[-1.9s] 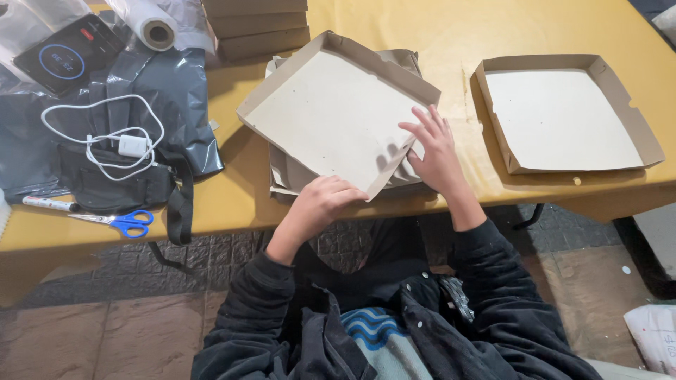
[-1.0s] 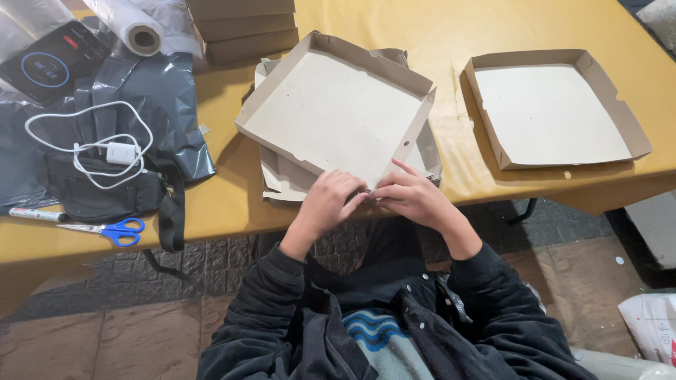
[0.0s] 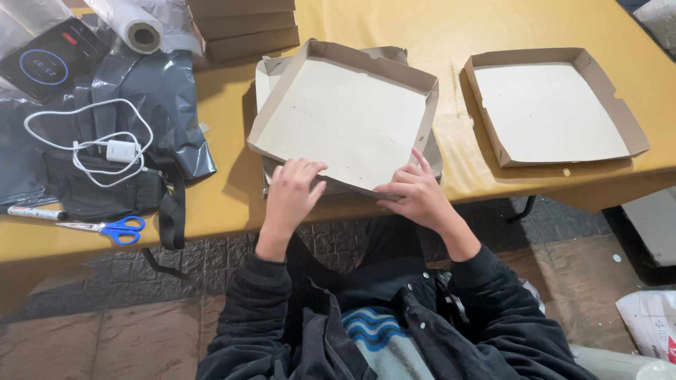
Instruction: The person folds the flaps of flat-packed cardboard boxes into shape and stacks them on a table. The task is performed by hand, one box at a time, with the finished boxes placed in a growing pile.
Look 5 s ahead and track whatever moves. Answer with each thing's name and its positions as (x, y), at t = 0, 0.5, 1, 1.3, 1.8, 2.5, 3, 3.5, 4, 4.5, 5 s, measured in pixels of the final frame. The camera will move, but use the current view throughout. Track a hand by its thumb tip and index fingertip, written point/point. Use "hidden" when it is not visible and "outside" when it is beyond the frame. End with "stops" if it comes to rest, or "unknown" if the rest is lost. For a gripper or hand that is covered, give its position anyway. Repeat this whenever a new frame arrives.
brown cardboard box tray: (344, 118) (390, 124) (459, 110) (540, 111) (591, 104) (574, 94) (568, 95) (571, 97) (558, 104) stops
left hand: (324, 186)/(327, 170) (318, 195)/(313, 177) (397, 197)/(391, 191) (470, 185)/(469, 175) (529, 166)/(533, 155) (530, 150)/(525, 145) (529, 159)/(526, 150) (488, 178)/(503, 145) (392, 181)/(393, 169) (386, 171)/(385, 173) (398, 175)/(400, 167)
right hand: (377, 202)/(377, 188) (459, 182)/(458, 174) (542, 176)/(546, 170) (615, 169)/(659, 156) (606, 160)/(657, 148) (541, 164)/(542, 158) (539, 170)/(546, 163) (528, 161)/(531, 154) (443, 162)/(441, 153) (443, 163)/(436, 153) (437, 163)/(433, 150)

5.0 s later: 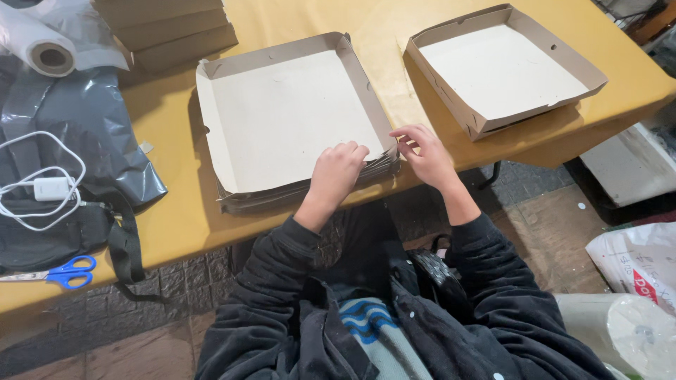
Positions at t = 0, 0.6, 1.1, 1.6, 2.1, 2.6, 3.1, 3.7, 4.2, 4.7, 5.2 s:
left hand: (362, 163)/(362, 155) (366, 163)/(367, 163) (371, 161)/(365, 165) (367, 161)/(363, 164) (367, 160)/(363, 164) (371, 160)/(365, 163) (368, 158)/(363, 159) (372, 150)/(367, 151) (372, 156)/(369, 156) (305, 182)/(305, 173) (244, 194)/(241, 194)
right hand: (398, 145)/(392, 133) (393, 153)/(388, 145) (387, 164)/(380, 158) (387, 162)/(378, 159) (390, 160)/(381, 157) (387, 157)/(384, 155) (390, 162)/(385, 159) (394, 141)/(394, 136) (383, 147)/(386, 138) stops

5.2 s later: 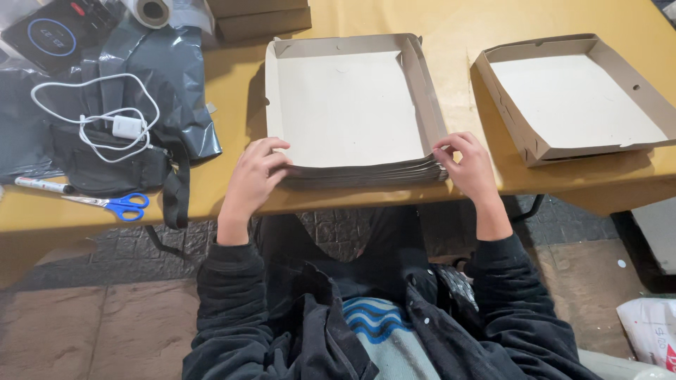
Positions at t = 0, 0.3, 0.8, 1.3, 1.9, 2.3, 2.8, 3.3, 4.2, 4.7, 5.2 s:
brown cardboard box tray: (349, 106) (344, 112) (345, 104) (349, 93) (349, 92) (349, 88) (355, 94) (367, 105) (352, 115) (359, 109) (361, 107)
left hand: (291, 170)/(289, 169) (310, 192)/(309, 188) (353, 195)/(364, 183) (370, 185)/(383, 165) (370, 192)/(377, 166) (374, 195)/(379, 155) (353, 178)/(355, 158) (291, 161)/(292, 157) (327, 202)/(329, 196) (337, 205)/(350, 168) (343, 208)/(353, 172)
right hand: (435, 151)/(436, 146) (444, 142)/(441, 133) (432, 135)/(435, 112) (379, 194)/(373, 185) (379, 186)/(375, 179) (372, 175)/(369, 169) (375, 183)/(379, 168) (417, 181)/(417, 175) (411, 169)/(396, 155) (340, 201)/(332, 196) (335, 195)/(331, 188)

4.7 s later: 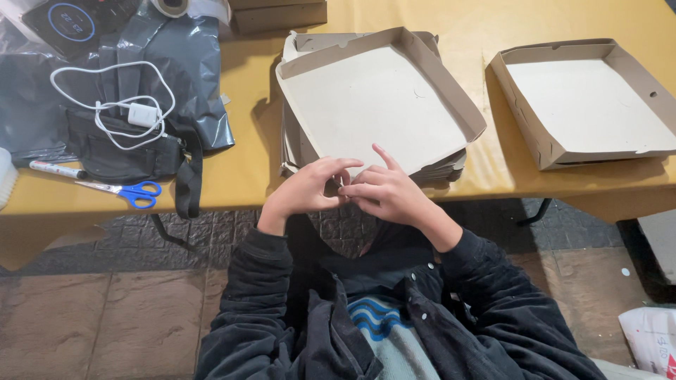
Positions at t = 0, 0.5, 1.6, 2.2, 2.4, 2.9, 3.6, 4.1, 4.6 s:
brown cardboard box tray: (375, 106) (377, 103) (371, 116) (370, 112) (369, 112) (369, 110) (371, 108) (385, 94) (495, 81)
left hand: (348, 201)/(363, 164) (354, 205)/(365, 168) (291, 170)/(297, 167) (317, 184)/(326, 183) (322, 183)/(333, 169) (327, 188)/(313, 180) (323, 183)/(324, 165) (340, 182)/(333, 175) (436, 168)/(435, 162)
right hand: (351, 197)/(344, 191) (346, 191)/(342, 183) (428, 191)/(421, 187) (451, 163)/(441, 158) (449, 164)/(438, 157) (447, 164)/(437, 159) (449, 158)/(455, 140) (470, 148)/(481, 144) (581, 144)/(602, 132)

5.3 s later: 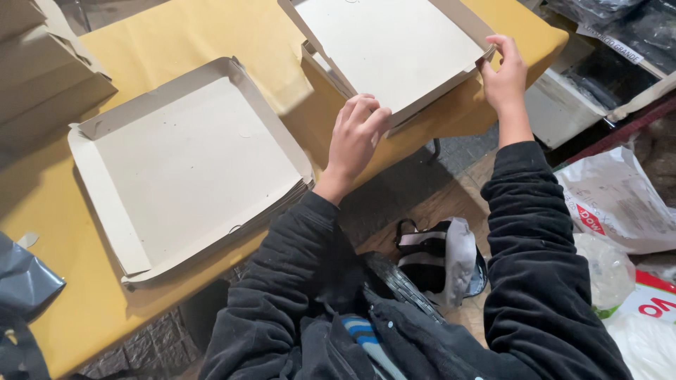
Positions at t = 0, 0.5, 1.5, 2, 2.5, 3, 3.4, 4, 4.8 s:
brown cardboard box tray: (389, 44) (397, 40) (398, 60) stops
left hand: (385, 119)/(386, 118) (399, 107)/(392, 106) (341, 170)/(337, 157) (274, 217)/(271, 206) (266, 205)/(266, 204) (260, 197)/(257, 199) (264, 197)/(261, 197) (257, 213)/(254, 212) (162, 275)/(162, 272)
right hand: (482, 60)/(486, 41) (491, 51)/(489, 34) (400, 67)/(398, 57) (306, 160)/(296, 152) (319, 173)/(308, 169) (309, 160)/(308, 157) (300, 168)/(303, 156) (303, 171)/(302, 165) (299, 176)/(298, 172)

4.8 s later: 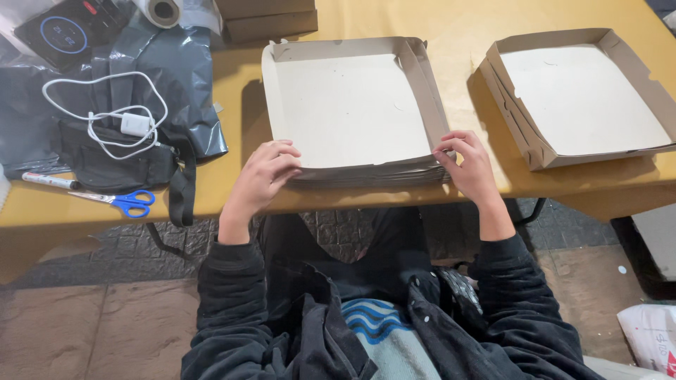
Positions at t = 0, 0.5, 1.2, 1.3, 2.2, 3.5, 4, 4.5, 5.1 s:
brown cardboard box tray: (352, 108) (340, 114) (338, 99) (338, 98) (338, 95) (357, 112) (354, 117) (358, 114) (360, 110)
left hand: (301, 171)/(300, 170) (338, 206)/(335, 201) (365, 187)/(364, 171) (366, 186)/(364, 172) (366, 193)/(362, 176) (308, 185)/(305, 183) (325, 208)/(327, 182) (337, 207)/(341, 172) (347, 217)/(342, 184)
right hand: (436, 153)/(437, 149) (441, 135)/(438, 129) (390, 177)/(385, 160) (380, 193)/(373, 180) (376, 187)/(370, 183) (438, 163)/(433, 155) (404, 174)/(387, 163) (336, 209)/(327, 204) (336, 197)/(331, 190)

